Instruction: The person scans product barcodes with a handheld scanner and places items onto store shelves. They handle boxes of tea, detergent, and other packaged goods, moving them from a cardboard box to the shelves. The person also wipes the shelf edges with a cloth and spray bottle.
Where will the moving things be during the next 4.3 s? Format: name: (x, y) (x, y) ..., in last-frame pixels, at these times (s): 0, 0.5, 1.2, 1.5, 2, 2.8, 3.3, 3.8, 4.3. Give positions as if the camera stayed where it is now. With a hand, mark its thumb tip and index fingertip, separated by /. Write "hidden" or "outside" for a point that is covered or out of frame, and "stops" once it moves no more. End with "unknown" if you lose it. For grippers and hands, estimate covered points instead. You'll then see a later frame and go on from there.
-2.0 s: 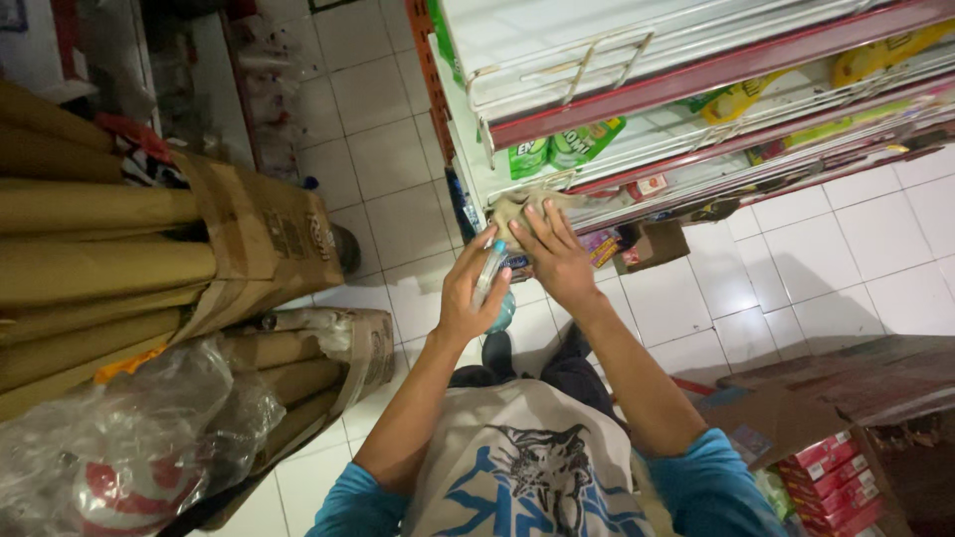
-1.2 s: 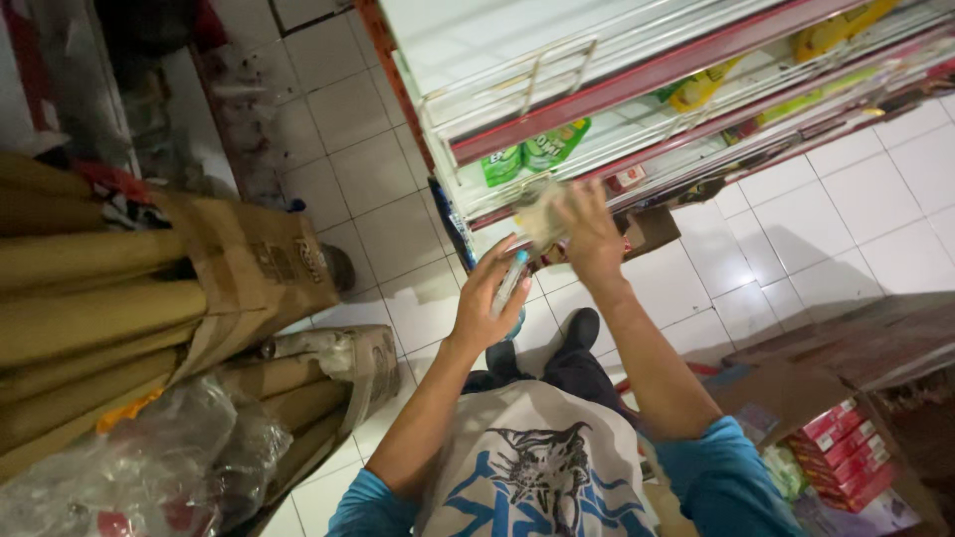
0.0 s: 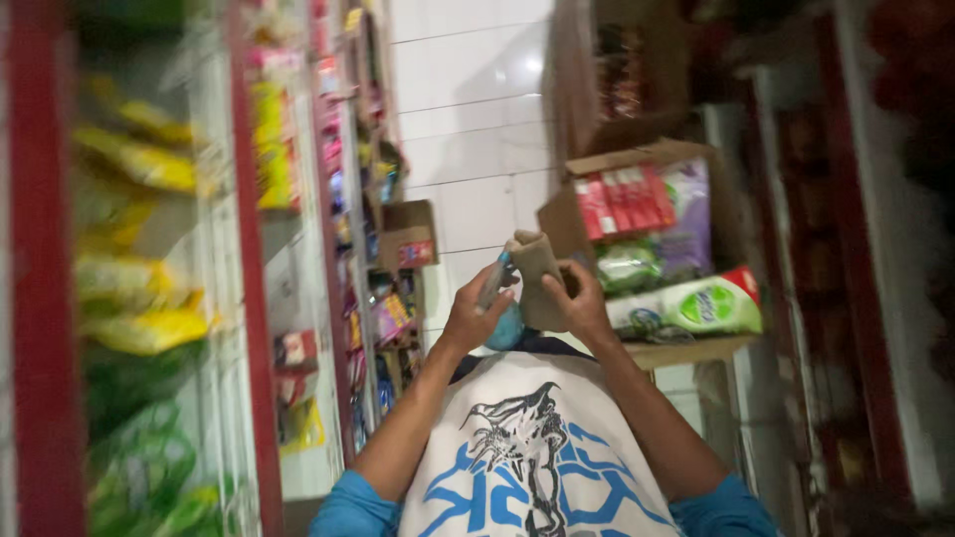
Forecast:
beige cloth: (537, 279) (594, 307) (601, 301) (608, 292) (587, 287) (566, 303) stops
blue spray bottle: (500, 304) (552, 284) (549, 296) (540, 293) (519, 306) stops
pair of red and white product boxes: (616, 203) (616, 203) (616, 203) (616, 203) (616, 203) (616, 203) (599, 180) (591, 212) (603, 237)
left hand: (512, 294)/(509, 266) (582, 259)/(591, 235) (578, 264)/(595, 242) (595, 232)/(604, 221) (619, 231)/(647, 191) (588, 222)/(603, 187) (574, 227)/(588, 208) (591, 230)/(591, 223) (605, 255)/(601, 240)
right hand: (547, 283)/(548, 275) (620, 283)/(643, 262) (631, 262)/(641, 271) (650, 248)/(660, 249) (646, 237)/(650, 236) (601, 228)/(631, 215) (606, 204)/(626, 200) (614, 245)/(612, 243) (644, 288)/(655, 284)

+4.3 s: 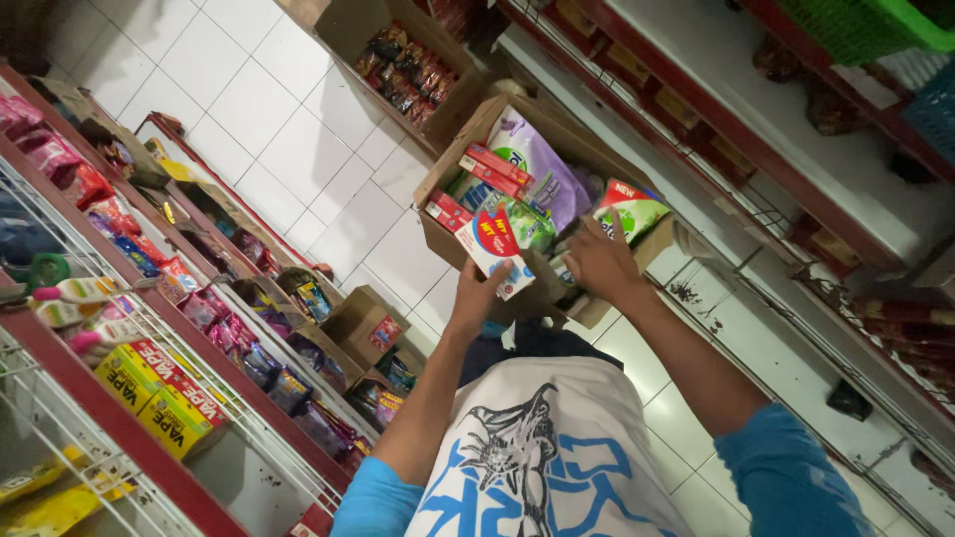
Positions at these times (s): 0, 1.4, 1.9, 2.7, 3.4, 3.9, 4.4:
pair of red and white product boxes: (495, 249) (547, 235) (501, 250) (474, 265) (484, 283) stops
green and white Dettol pouch: (622, 219) (616, 258) stops
black handheld barcode scanner: hidden (600, 206) (590, 220) (557, 259) (546, 270) (557, 270) (563, 271)
left hand: (509, 262)/(499, 247) (561, 248)/(546, 226) (484, 253)/(500, 241) (443, 267)/(479, 258) (460, 285)/(486, 263) stops
right hand: (567, 258)/(573, 246) (607, 230)/(613, 201) (585, 248)/(594, 191) (564, 261)/(566, 241) (547, 305)/(547, 239) (555, 307)/(557, 240) (562, 299)/(563, 239)

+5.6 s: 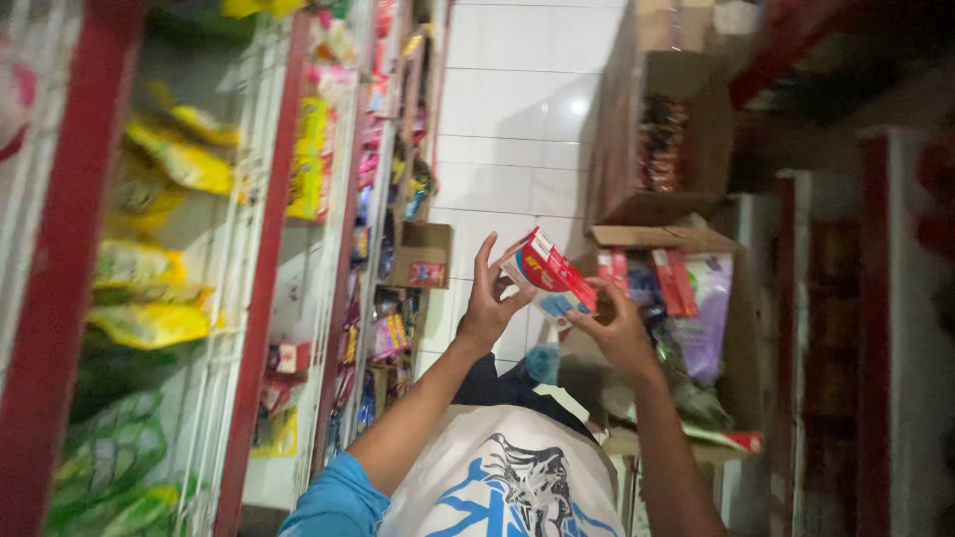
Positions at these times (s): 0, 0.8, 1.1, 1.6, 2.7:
pair of red and white product boxes: (548, 274) (304, 286) (184, 283) (55, 253) (46, 240)
left hand: (531, 292)/(501, 242) (296, 328)/(278, 324) (195, 343)/(168, 334) (122, 309)/(67, 304) (143, 283)/(56, 284)
right hand: (571, 316)/(580, 285) (341, 277)/(325, 240) (224, 265)/(199, 229) (110, 230)/(63, 190) (87, 219)/(61, 189)

